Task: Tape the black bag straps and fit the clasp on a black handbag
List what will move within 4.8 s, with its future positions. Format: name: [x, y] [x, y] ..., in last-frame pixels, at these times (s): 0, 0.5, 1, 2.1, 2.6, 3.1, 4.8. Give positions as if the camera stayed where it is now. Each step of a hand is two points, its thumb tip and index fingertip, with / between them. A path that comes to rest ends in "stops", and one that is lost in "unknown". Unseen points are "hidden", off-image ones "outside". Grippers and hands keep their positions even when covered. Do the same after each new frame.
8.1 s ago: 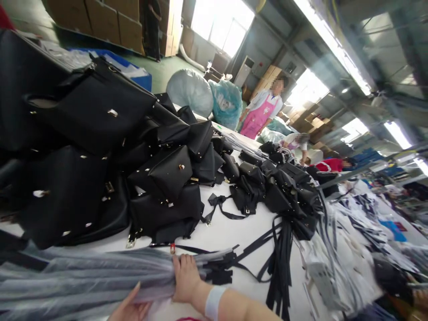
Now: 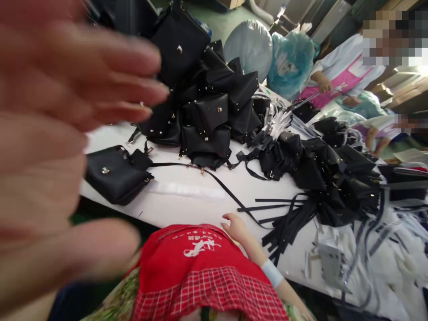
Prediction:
bunch of loose black straps: [289, 223] [289, 223] [289, 223] [289, 223] [289, 223] [289, 223] [290, 209]
right hand: [223, 223]/[223, 217] [224, 232]/[225, 227] [236, 215]/[236, 211] [226, 204]/[228, 199] [238, 207]/[240, 199] [224, 202]/[223, 198] [282, 196]/[297, 210]

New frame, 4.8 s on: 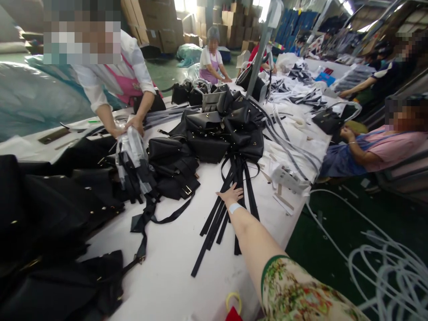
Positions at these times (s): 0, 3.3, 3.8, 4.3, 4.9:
bunch of loose black straps: [231, 201] [230, 320] stops
black handbag with gold clasp: [67, 290] [60, 314] outside outside outside
right hand: [218, 193]/[237, 184] outside outside outside unknown

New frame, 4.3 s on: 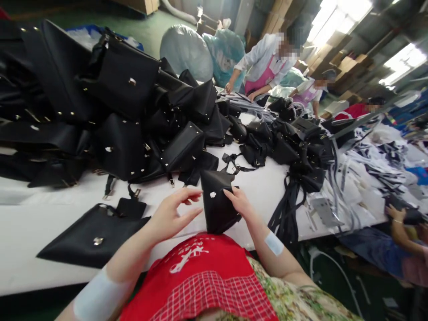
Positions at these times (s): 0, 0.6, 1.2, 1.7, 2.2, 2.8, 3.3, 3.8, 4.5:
black handbag with gold clasp: [218, 200] [216, 195] [209, 223] [205, 217] [209, 216] [207, 218] [209, 218] [202, 228] [199, 227]
left hand: [202, 209]/[205, 195] [214, 209]/[211, 212] [195, 218]/[194, 224] [128, 215]/[122, 218] [176, 207]/[172, 202] [175, 208]/[171, 206] [177, 206]/[172, 209] [207, 236]/[211, 230] [209, 238]/[209, 242]
right hand: [224, 190]/[221, 191] [224, 201]/[226, 208] [204, 201]/[203, 201] [207, 196]/[202, 205] [214, 196]/[209, 201] [215, 194]/[208, 206] [212, 193]/[207, 199] [205, 197]/[200, 204] [201, 195]/[198, 203]

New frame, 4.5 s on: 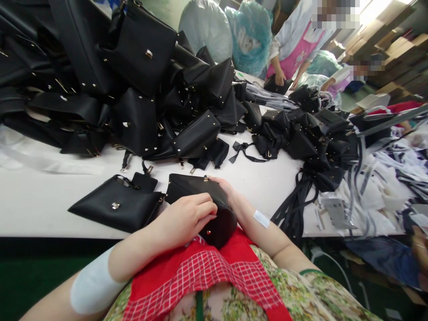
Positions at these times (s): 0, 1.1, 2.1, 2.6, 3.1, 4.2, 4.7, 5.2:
black handbag with gold clasp: [204, 205] [199, 211] [207, 213] [207, 201] [223, 177] [228, 186] stops
left hand: [213, 215]/[213, 218] [170, 180]/[176, 180] [222, 243]/[197, 254] [207, 240]/[197, 248] [197, 199]/[199, 194] [220, 204]/[220, 207] [226, 211]/[223, 216] [222, 205]/[221, 203]
right hand: [209, 178]/[206, 184] [204, 250]/[212, 245] [261, 157]/[236, 177] [236, 195]/[238, 207] [229, 181]/[223, 192] [228, 190]/[219, 193] [231, 187]/[222, 193] [228, 190]/[222, 188]

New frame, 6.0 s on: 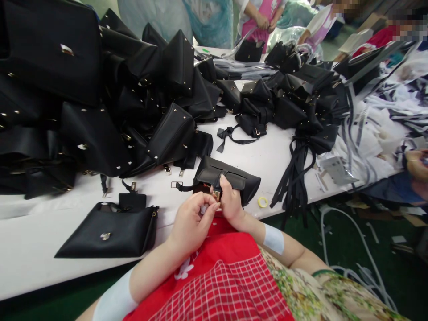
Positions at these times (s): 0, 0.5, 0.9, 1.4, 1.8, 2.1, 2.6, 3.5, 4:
black handbag with gold clasp: [226, 182] [227, 183] [233, 180] [234, 180] [232, 178] [232, 179] [236, 180] [232, 173] [237, 177]
left hand: [214, 202]/[214, 210] [209, 201]/[213, 200] [210, 200]/[212, 203] [212, 196]/[211, 203] [215, 196]/[215, 196] [213, 193]/[214, 199] [217, 194]/[215, 196] [211, 189]/[211, 191] [217, 199]/[218, 204]

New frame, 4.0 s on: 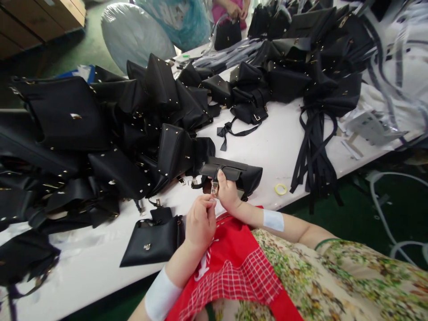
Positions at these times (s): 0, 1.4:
left hand: [211, 204]/[213, 208] [201, 202]/[204, 201]
right hand: [219, 171]/[210, 175] [215, 178]/[209, 188]

